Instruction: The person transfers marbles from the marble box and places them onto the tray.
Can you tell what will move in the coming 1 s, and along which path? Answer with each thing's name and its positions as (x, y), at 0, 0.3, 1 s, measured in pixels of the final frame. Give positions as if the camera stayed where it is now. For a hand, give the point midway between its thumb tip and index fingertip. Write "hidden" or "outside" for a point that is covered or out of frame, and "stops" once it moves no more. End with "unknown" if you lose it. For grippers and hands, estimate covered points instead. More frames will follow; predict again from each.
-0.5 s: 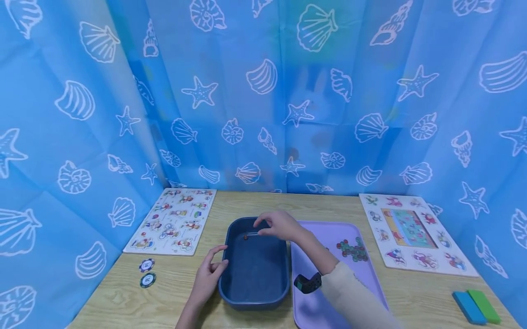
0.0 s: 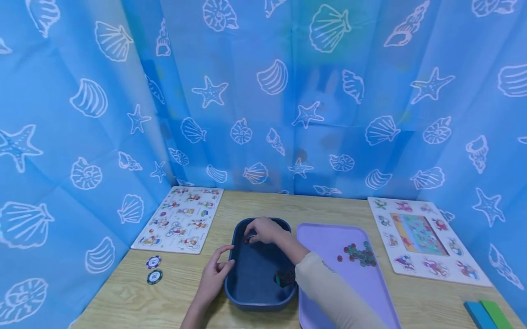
small red marble: (246, 241) (246, 241) (273, 234)
right hand: (251, 236) (248, 241) (275, 231)

